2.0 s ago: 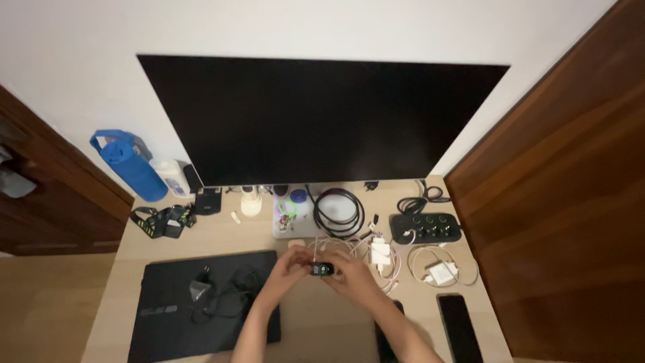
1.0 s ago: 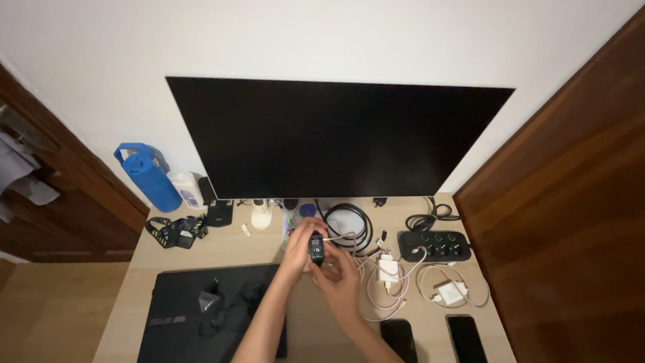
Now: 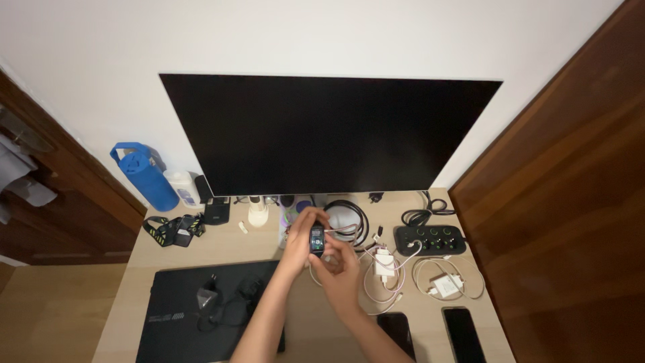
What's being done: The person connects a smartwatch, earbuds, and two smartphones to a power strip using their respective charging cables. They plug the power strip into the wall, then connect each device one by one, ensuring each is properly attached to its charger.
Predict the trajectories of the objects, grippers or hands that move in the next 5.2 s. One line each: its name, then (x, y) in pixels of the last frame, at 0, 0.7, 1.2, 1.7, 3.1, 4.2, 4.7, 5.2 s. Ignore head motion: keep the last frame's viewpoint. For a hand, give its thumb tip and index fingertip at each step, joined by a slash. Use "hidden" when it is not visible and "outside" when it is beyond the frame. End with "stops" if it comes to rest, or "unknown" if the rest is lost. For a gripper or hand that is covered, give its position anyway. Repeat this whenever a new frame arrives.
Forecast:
black smartwatch: (316, 240) (320, 258) (324, 304) (325, 328) stops
pink earbuds case: (302, 258) (302, 258) (302, 258) (302, 258) (302, 258) (299, 247) (314, 227) (319, 227)
thin pale pink watch charging cable: (363, 254) (361, 268) (357, 279) (350, 295) stops
left hand: (311, 214)/(324, 219) (317, 234)/(326, 241) (321, 289)/(328, 290) (317, 327)/(320, 320) (306, 279)/(296, 264) (299, 245)/(301, 245) (310, 222)/(317, 226) (306, 213)/(316, 223)
right hand: (311, 259)/(324, 236) (318, 277)/(327, 254) (335, 313)/(327, 296) (341, 331)/(329, 325) (363, 283)/(360, 271) (324, 246)/(323, 246) (323, 227)/(315, 224) (334, 224)/(320, 230)

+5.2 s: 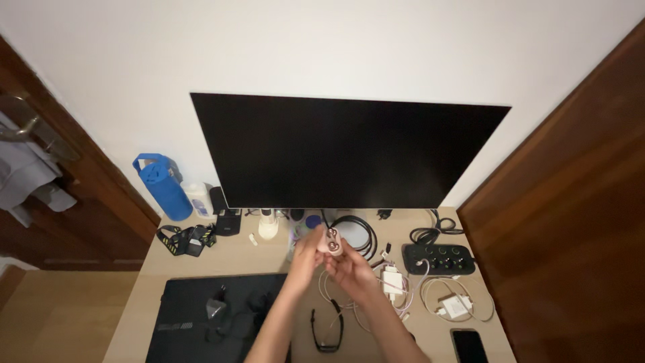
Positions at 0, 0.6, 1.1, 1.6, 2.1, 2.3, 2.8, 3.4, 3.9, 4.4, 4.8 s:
pink earbuds case: (331, 242) (319, 249) (322, 244) (325, 238) (327, 228) (326, 232) (302, 246) (302, 257) (305, 258) (304, 259) (299, 260)
white USB charging cable: (329, 286) (329, 286) (329, 286) (329, 286) (329, 286) (329, 286) (329, 286) (329, 286) (338, 279) (338, 273) (322, 242)
left hand: (318, 227)/(327, 238) (317, 222)/(322, 231) (322, 217)/(326, 226) (322, 211)/(330, 225) (311, 215)/(322, 226) (317, 228)/(321, 226) (295, 241)/(307, 242) (296, 251)/(305, 259) (298, 254)/(308, 259) (297, 253)/(307, 262) (291, 254)/(302, 257)
right hand: (345, 239)/(331, 245) (320, 263)/(323, 248) (322, 257)/(327, 243) (328, 248)/(329, 240) (330, 237)/(330, 233) (327, 240)/(326, 236) (344, 267)/(344, 262) (359, 267)/(358, 263) (364, 272)/(362, 268) (351, 267)/(351, 260) (350, 246)/(352, 246)

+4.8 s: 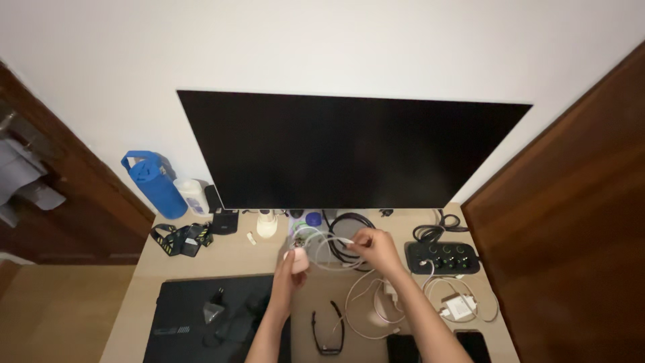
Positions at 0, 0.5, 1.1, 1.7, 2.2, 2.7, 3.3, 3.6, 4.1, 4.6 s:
pink earbuds case: (298, 260) (311, 254) (315, 235) (298, 227) (304, 233) (316, 240) stops
white USB charging cable: (322, 248) (332, 242) (326, 254) (327, 265) (330, 266) (334, 305) (337, 312) (339, 304) (339, 306) (338, 298)
left hand: (291, 255)/(301, 257) (301, 245)/(320, 245) (302, 225)/(321, 231) (284, 218)/(302, 219) (293, 218)/(309, 231) (318, 239)/(328, 244) (301, 235)/(323, 238) (307, 233)/(325, 231) stops
right hand: (351, 247)/(353, 247) (356, 244)/(359, 244) (343, 267)/(339, 262) (366, 237)/(350, 233) (366, 231)/(358, 243) (335, 265)/(331, 261) (336, 254)/(332, 259) (334, 250)/(333, 250) (331, 249)/(333, 259) (324, 249)/(324, 257)

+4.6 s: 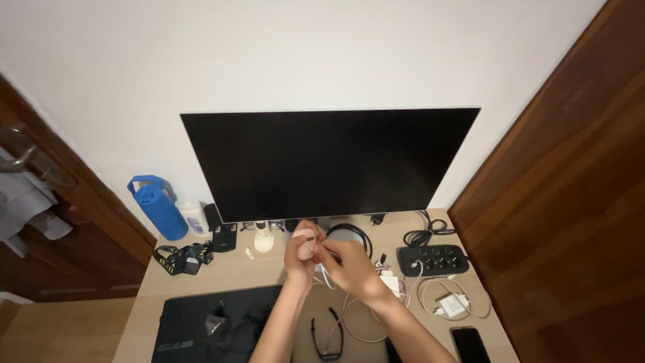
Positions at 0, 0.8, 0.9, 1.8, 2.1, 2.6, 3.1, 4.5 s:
pink earbuds case: (304, 243) (295, 235) (293, 235) (269, 252) (259, 265) (263, 281) (274, 297) (309, 292)
white USB charging cable: (326, 277) (333, 261) (332, 264) (319, 294) (314, 263) (339, 280) (340, 285) (351, 275)
left hand: (303, 237)/(313, 235) (285, 225)/(303, 227) (282, 226)/(302, 227) (249, 241)/(281, 245) (252, 254)/(270, 261) (261, 266)/(270, 267) (276, 285)/(283, 281) (313, 279)/(316, 279)
right hand: (316, 249)/(316, 257) (352, 254)/(343, 261) (341, 272)/(334, 275) (345, 263)/(340, 254) (404, 250)/(412, 238) (460, 270)/(462, 266) (432, 267)/(433, 266) (413, 273)/(416, 272)

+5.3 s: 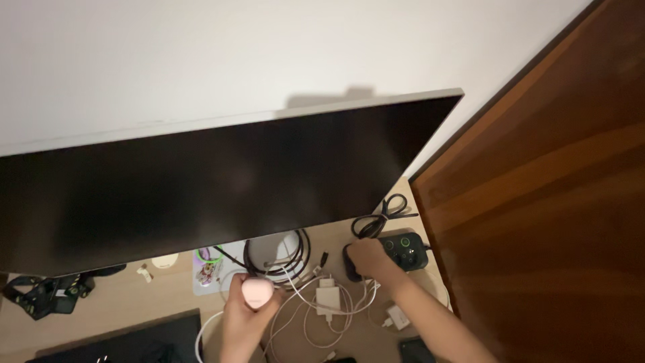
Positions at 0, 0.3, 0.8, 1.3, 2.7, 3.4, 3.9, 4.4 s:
pink earbuds case: (257, 291) (265, 287) (263, 290) (256, 281) (271, 276) (244, 268) (226, 278) (239, 276)
white USB charging cable: (305, 300) (305, 302) (283, 316) (189, 338) (250, 308) (259, 313) (254, 330) (258, 333)
left hand: (279, 293)/(260, 281) (285, 295)/(262, 271) (282, 297)/(261, 281) (271, 307)/(249, 269) (249, 284)/(255, 274) (229, 273)/(240, 264) (205, 271)/(235, 275) (219, 270)/(244, 276)
right hand: (361, 265)/(359, 259) (359, 265)/(359, 257) (323, 274)/(318, 266) (276, 287)/(265, 273) (283, 286)/(270, 284) (254, 286)/(250, 278) (231, 305)/(235, 299) (238, 309)/(241, 303)

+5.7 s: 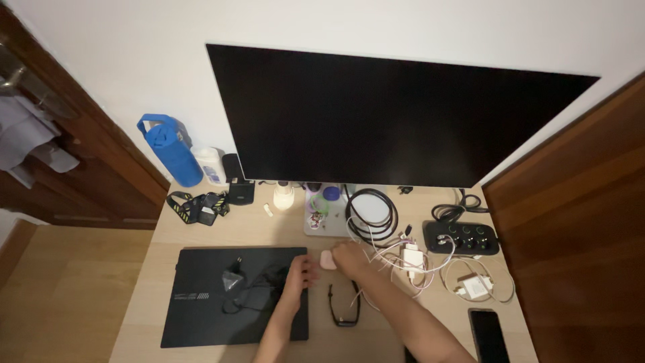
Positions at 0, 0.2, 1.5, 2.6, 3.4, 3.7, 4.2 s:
white charger with pink cable: (412, 258) (412, 258) (412, 258) (415, 261) (451, 293) (487, 304) (507, 279)
left hand: (302, 257)/(312, 256) (306, 260)/(314, 259) (312, 265)/(320, 263) (320, 268)/(325, 266) (340, 268)/(347, 266) (361, 275)/(365, 274) (445, 303)/(445, 276)
right hand: (339, 258)/(337, 257) (337, 257)/(333, 250) (412, 276)/(429, 256) (402, 269)/(419, 253) (435, 298)/(456, 283) (467, 311)/(491, 297) (482, 285)/(497, 260)

